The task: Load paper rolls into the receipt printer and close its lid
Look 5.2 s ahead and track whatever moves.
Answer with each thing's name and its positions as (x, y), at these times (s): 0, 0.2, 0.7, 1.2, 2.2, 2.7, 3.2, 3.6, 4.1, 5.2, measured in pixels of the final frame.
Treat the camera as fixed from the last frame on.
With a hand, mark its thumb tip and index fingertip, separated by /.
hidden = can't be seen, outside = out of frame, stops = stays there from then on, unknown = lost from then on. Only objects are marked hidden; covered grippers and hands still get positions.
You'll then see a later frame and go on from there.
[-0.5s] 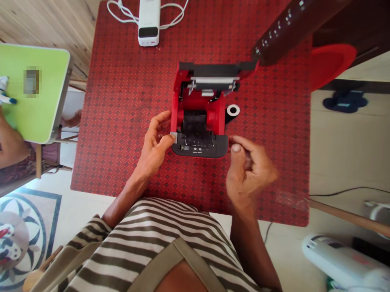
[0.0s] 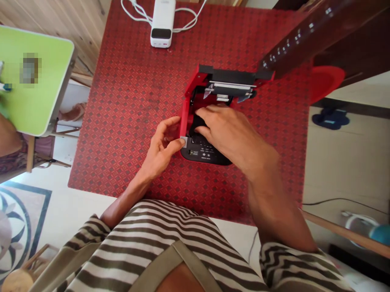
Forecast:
black paper roll with white end: (201, 122) (201, 123) (207, 126) (258, 151) (232, 152) (233, 161) (235, 156) stops
black paper roll with white end: (239, 120) (239, 120) (239, 120) (239, 120) (239, 120) (239, 120) (239, 120) (236, 120) (291, 111) (202, 122)
left hand: (182, 140)/(179, 120) (182, 140)/(179, 120) (183, 139)/(179, 120) (182, 138)/(178, 119) (180, 138)/(176, 118) (180, 138)/(177, 118) (179, 139)/(177, 118) (179, 138)/(177, 118) (181, 138)/(177, 119) (181, 144)/(201, 135)
right hand: (200, 124)/(192, 124) (200, 124)/(192, 123) (202, 128)/(198, 127) (249, 151)/(254, 145) (223, 157)/(220, 146) (226, 165)/(222, 154) (220, 163)/(226, 140) (225, 131)/(232, 111) (258, 120)/(269, 98) (204, 124)/(195, 125)

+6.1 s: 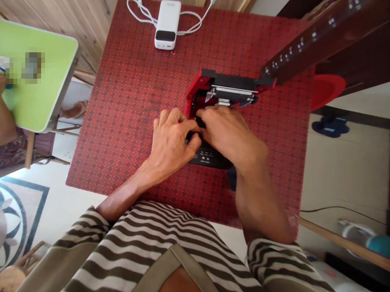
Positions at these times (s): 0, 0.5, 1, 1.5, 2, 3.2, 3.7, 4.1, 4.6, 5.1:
black and red receipt printer: (213, 123) (213, 123) (213, 123) (213, 123) (212, 123) (210, 130) stops
black paper roll with white end: (200, 122) (207, 126) (206, 128) (206, 129) stops
left hand: (193, 134)/(198, 134) (194, 133)/(200, 132) (202, 137)/(208, 140) (207, 145)/(210, 147) (202, 146)/(209, 152) (212, 154)/(216, 149) (210, 154)/(224, 144) (209, 154)/(223, 147) (186, 127)/(174, 96) (184, 131)/(180, 112)
right hand: (194, 121)/(193, 130) (212, 131)/(195, 128) (216, 142)/(210, 145) (215, 149)/(214, 155) (250, 110)/(261, 59) (235, 147)/(220, 139) (237, 143)/(221, 136) (233, 145)/(218, 139) (235, 145)/(219, 140) (232, 152)/(222, 138)

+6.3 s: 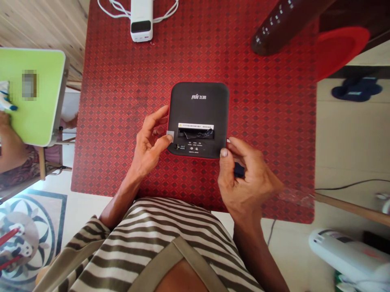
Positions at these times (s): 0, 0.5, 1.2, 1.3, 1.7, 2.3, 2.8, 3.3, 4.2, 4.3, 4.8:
black and red receipt printer: (198, 120) (198, 120) (197, 111) stops
black paper roll with white end: (229, 143) (229, 143) (229, 143) (229, 143) (229, 143) (229, 143) (229, 143) (229, 143) (284, 131) (233, 122) (192, 116)
black paper roll with white end: hidden hidden (190, 120) (190, 118) (192, 116) (201, 119) (250, 104) (234, 114) (234, 114) hidden hidden
right hand: (223, 151)/(221, 139) (218, 155)/(233, 135) (218, 131)/(206, 123) (204, 122)/(192, 118) (195, 119)/(186, 118) (203, 124)/(197, 117) (235, 109)/(245, 102) (231, 130)/(240, 111) (253, 142)/(253, 119) (229, 135)/(217, 114) (198, 117)/(189, 120)

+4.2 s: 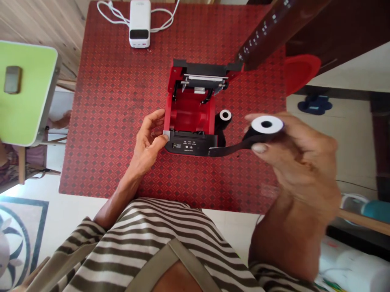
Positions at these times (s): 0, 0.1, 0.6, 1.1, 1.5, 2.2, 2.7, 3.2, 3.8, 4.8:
black paper roll with white end: (264, 131) (223, 123) (186, 118) (187, 120) (183, 121) (185, 119) (186, 117) (187, 118) (188, 115) hidden
left hand: (169, 136)/(164, 113) (170, 137)/(165, 113) (170, 137)/(167, 115) (170, 138)/(167, 115) (171, 137)/(167, 115) (171, 134)/(166, 113) (193, 140)/(177, 125) (171, 133)/(182, 117) (185, 124)/(191, 125) (180, 137)/(187, 140)
right hand: (240, 141)/(239, 121) (220, 135)/(210, 116) (192, 119)/(183, 122) (187, 121)/(183, 125) (191, 124)/(179, 125) (194, 125)/(183, 125) (195, 124)/(184, 127) (188, 129)/(182, 123) (192, 124)/(184, 134) (217, 126)/(199, 125)

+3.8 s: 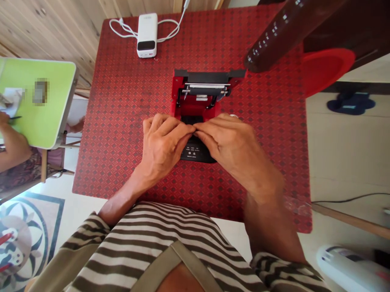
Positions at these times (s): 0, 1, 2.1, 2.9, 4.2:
left hand: (188, 129)/(195, 131) (184, 143)/(191, 146) (174, 129)/(170, 115) (173, 142)/(171, 119) (173, 141)/(171, 121)
right hand: (196, 130)/(189, 139) (220, 133)/(202, 131) (217, 148)/(200, 138) (216, 162)/(224, 143) (190, 128)/(184, 128)

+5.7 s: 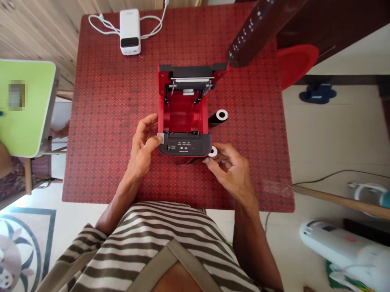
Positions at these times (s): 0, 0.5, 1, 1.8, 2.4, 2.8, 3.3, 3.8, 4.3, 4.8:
black paper roll with white end: (219, 118) (219, 118) (219, 119) (245, 110) (187, 121) (182, 122) (182, 121) (177, 120) (180, 120) (180, 123)
left hand: (162, 138)/(157, 117) (162, 137)/(157, 117) (161, 139)/(157, 117) (163, 137)/(159, 118) (165, 139)/(160, 120) (164, 140)/(160, 120) (165, 140)/(161, 120) (164, 139)/(160, 120) (182, 138)/(183, 129) (175, 130)/(183, 132)
right hand: (203, 158)/(204, 150) (213, 164)/(212, 152) (217, 126)/(221, 112) (251, 98)/(227, 109) (188, 126)/(180, 119) (179, 122)/(179, 129) (178, 121)/(177, 126) (181, 141)/(171, 138) (184, 130)/(178, 142) (194, 134)/(188, 139)

